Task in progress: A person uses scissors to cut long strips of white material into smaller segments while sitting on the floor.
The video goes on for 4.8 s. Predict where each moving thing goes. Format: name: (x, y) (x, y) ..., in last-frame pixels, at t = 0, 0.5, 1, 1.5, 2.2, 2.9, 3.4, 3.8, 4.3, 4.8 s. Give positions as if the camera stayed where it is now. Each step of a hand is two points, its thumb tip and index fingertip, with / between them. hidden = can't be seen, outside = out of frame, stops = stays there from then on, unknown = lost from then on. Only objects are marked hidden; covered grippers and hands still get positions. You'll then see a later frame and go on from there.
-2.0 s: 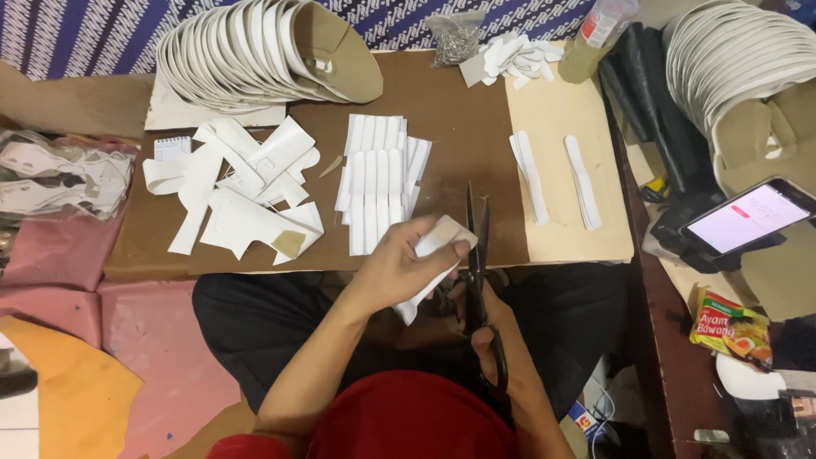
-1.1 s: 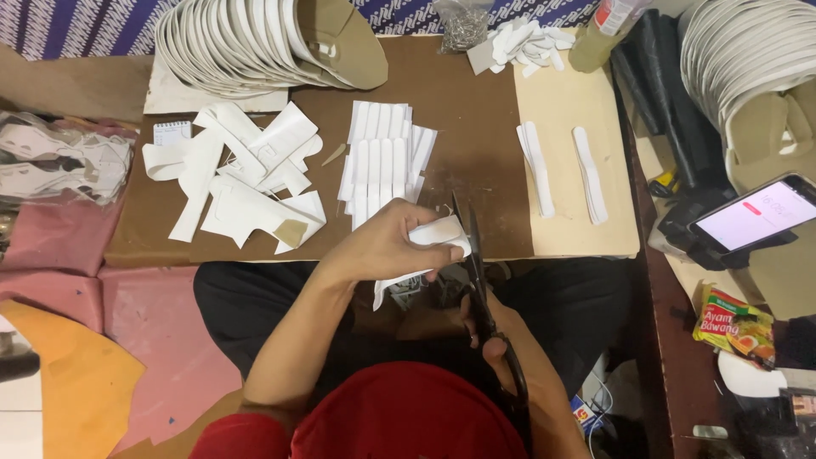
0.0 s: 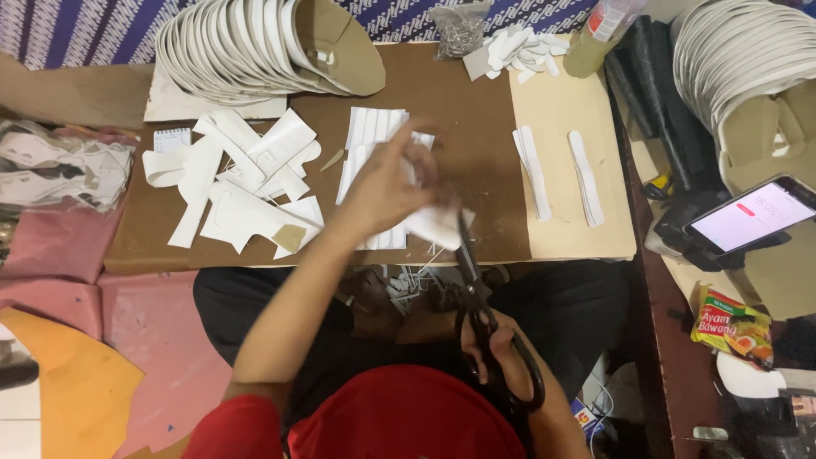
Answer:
large black scissors: (474, 301) (469, 290) (473, 286) (474, 287) (475, 287) (475, 292) (476, 288) (470, 290) (475, 285) (476, 280)
narrow white strip piece: (433, 222) (448, 165) (457, 185) (464, 191) (466, 191) (464, 199) (468, 195) (454, 199) (461, 220) (463, 232)
left hand: (452, 200)/(445, 133) (458, 229)/(444, 188) (460, 238)/(451, 194) (459, 242)/(459, 197) (459, 240)/(458, 179) (459, 244)/(456, 187) (462, 249)/(459, 190) (440, 238)/(445, 169) (455, 236)/(456, 182) (459, 244)/(458, 184)
right hand: (511, 334)/(471, 351) (478, 328)/(447, 327) (490, 321)/(443, 314) (491, 329)/(442, 306) (489, 333)/(459, 329) (484, 339)/(459, 339) (490, 331)/(444, 312) (483, 340)/(454, 338) (485, 333)/(445, 328) (487, 326)/(443, 306)

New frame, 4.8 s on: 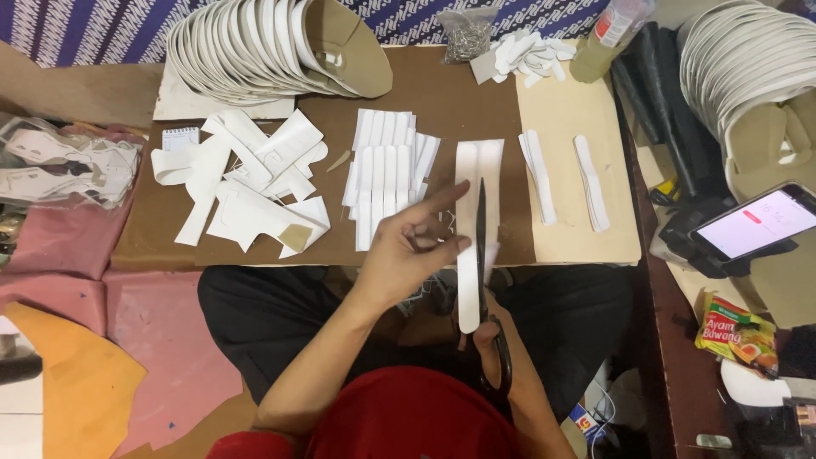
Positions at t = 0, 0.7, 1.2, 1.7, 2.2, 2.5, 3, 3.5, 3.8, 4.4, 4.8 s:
large black scissors: (482, 283) (481, 282) (484, 282) (484, 284) (481, 281) (479, 281) (485, 279) (487, 278) (490, 281) (488, 290) (496, 305)
narrow white strip piece: (469, 235) (467, 243) (470, 267) (466, 262) (463, 279) (443, 265) (455, 264) (457, 244) (453, 248) (441, 244) (436, 241)
left hand: (465, 247)/(465, 186) (466, 257)/(463, 190) (466, 250)/(468, 190) (464, 250)/(467, 191) (470, 233)/(466, 236) (461, 222)/(468, 226) (468, 232)/(473, 235) (472, 236)/(472, 232) (473, 247)/(471, 237) (464, 249)/(465, 242) (454, 257)/(450, 257)
right hand: (493, 330)/(448, 308) (490, 338)/(452, 305) (495, 331)/(457, 323) (493, 332)/(454, 320) (491, 330)/(449, 261) (497, 336)/(456, 328) (500, 329)/(451, 276) (507, 331)/(452, 311) (511, 338)/(453, 302) (518, 349)/(473, 331) (512, 348)/(503, 351)

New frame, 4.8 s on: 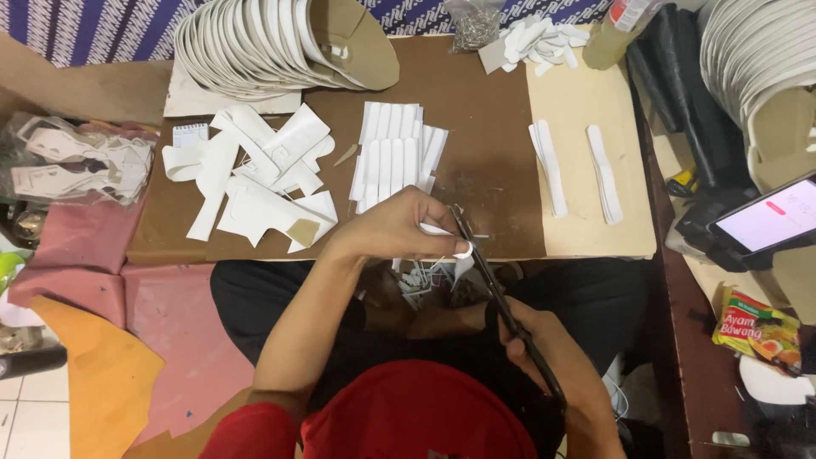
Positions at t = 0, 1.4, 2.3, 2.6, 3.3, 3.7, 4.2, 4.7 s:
large black scissors: (500, 298) (598, 181) (611, 172) (583, 165) (569, 141) (561, 137) (576, 134) (626, 126)
narrow white strip piece: (440, 235) (551, 171) (566, 162) (536, 156) hidden hidden hidden hidden
stack of cut white strips: (549, 167) (549, 167) (549, 167) (549, 167) (543, 147) (548, 158) (551, 156) (549, 165)
left hand: (458, 251)/(454, 251) (545, 176)/(538, 172) (563, 158)/(553, 155) (542, 159)/(531, 155) (535, 157)/(527, 155) (530, 159)/(533, 156) (533, 157)/(532, 155) (547, 163)/(535, 161)
right hand: (515, 341)/(507, 345) (555, 198)/(579, 205) (572, 185)/(596, 192) (559, 184)/(578, 189) (551, 159)/(572, 160) (546, 162)/(569, 154) (558, 156)/(578, 158) (607, 150)/(632, 146)

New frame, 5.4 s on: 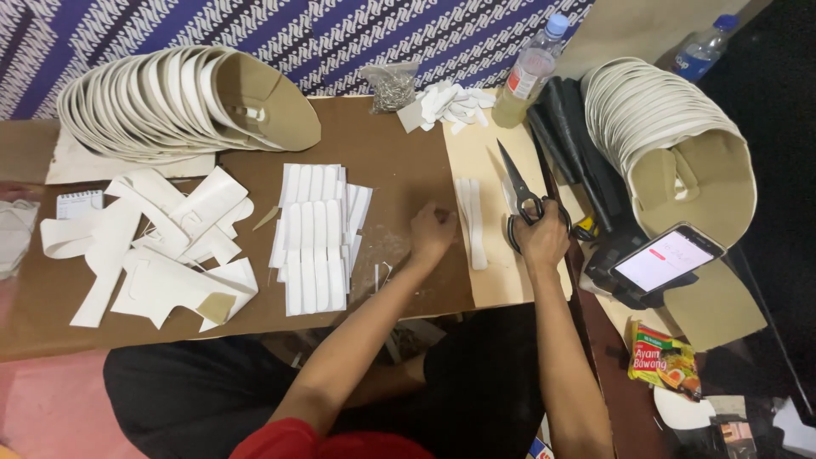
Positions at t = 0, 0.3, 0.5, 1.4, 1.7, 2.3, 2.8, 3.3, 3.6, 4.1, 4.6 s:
large black scissors: (523, 196) (518, 197) (519, 202) (417, 220) (411, 216) (411, 216) (419, 215) (437, 214) (450, 221) (385, 250) (421, 239)
white sheet of four strips: (315, 256) (315, 256) (315, 256) (315, 256) (315, 256) (315, 256) (315, 256) (323, 254) (325, 244) (318, 250) (361, 260)
left hand: (452, 217)/(445, 214) (452, 222)/(445, 220) (455, 222)/(451, 224) (416, 201)/(396, 197) (444, 200)/(438, 202) (455, 212)/(455, 207) (356, 238)/(334, 219) (318, 242)/(288, 233) (304, 223)/(292, 224) (286, 222)/(290, 219) (341, 236)/(339, 229)
right hand: (519, 219)/(537, 210) (518, 220)/(532, 211) (516, 223)/(532, 214) (459, 224)/(485, 216) (462, 223)/(476, 210) (468, 230)/(480, 213) (417, 238)/(441, 231) (433, 245)/(443, 230) (426, 248)/(444, 239) (383, 276)/(394, 263) (393, 257)/(416, 239)

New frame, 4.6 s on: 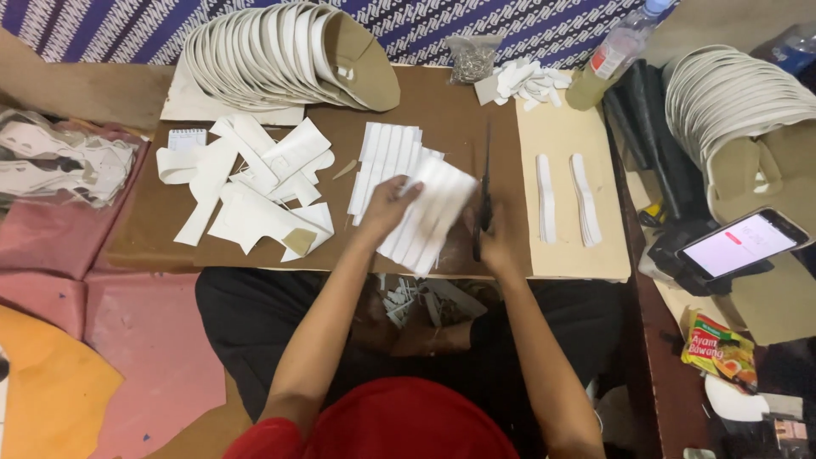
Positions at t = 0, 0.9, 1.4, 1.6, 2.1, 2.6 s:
large black scissors: (485, 204) (565, 196) (537, 168) (523, 182) (539, 211) (550, 220)
white sheet of four strips: (428, 214) (462, 175) (467, 196) (472, 199) (465, 196) (474, 212)
left hand: (416, 187)/(411, 183) (417, 183)/(416, 173) (451, 215)/(443, 159) (457, 218)/(437, 151) (441, 210)/(441, 175) (455, 228)/(457, 193)
right hand: (460, 212)/(481, 202) (510, 197)/(542, 205) (489, 190)/(518, 190) (474, 212)/(505, 209) (481, 231)/(511, 228) (487, 227)/(518, 232)

